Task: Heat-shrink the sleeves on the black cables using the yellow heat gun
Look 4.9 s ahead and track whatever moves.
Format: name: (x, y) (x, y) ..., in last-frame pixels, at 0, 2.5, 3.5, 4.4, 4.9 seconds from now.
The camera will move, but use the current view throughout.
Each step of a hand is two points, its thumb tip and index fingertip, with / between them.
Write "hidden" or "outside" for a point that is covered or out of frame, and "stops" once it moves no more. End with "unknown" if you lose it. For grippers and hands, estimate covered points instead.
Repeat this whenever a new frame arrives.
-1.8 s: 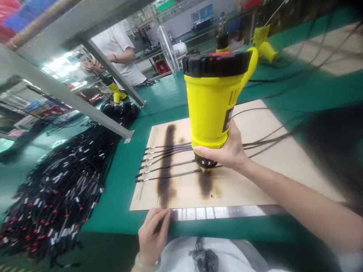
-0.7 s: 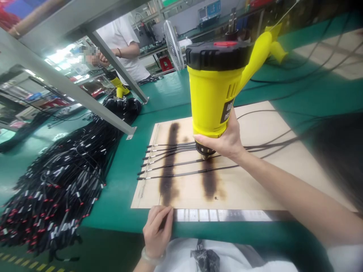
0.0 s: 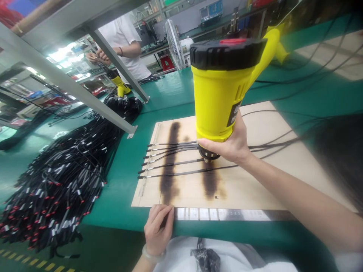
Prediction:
yellow heat gun: (220, 98) hidden (94, 176) stops
small bunch of sleeved black cables: (194, 156) (194, 156) (191, 154) (180, 163) (178, 162)
right hand: (198, 142)/(219, 111) (231, 168)/(231, 165) (221, 149)/(220, 133) unknown

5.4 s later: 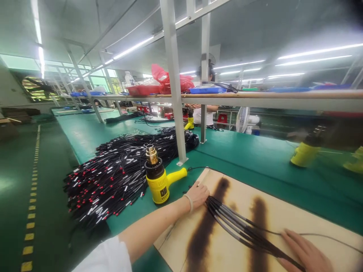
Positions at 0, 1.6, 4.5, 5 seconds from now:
small bunch of sleeved black cables: (250, 233) outside outside outside
left hand: (206, 195)/(207, 196) (209, 223)/(213, 228) unknown

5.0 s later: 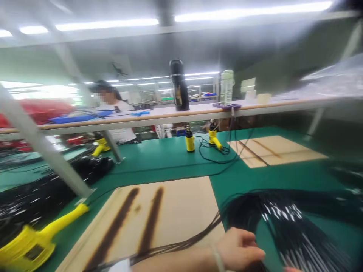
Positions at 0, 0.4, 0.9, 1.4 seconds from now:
large bundle of black cables: (267, 210) (264, 205) (267, 206) (274, 204)
left hand: (268, 254)/(259, 240) (300, 255)/(271, 232) (311, 248)/(281, 235) (336, 257)/(303, 240)

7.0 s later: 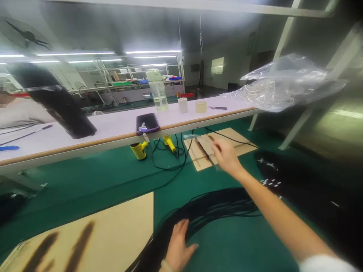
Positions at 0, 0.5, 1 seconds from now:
large bundle of black cables: (196, 212) (209, 199) (213, 197)
clear plastic strip: (206, 145) (221, 197) (234, 247)
left hand: (195, 245)/(189, 220) (192, 217)/(196, 195) (194, 210)/(197, 205)

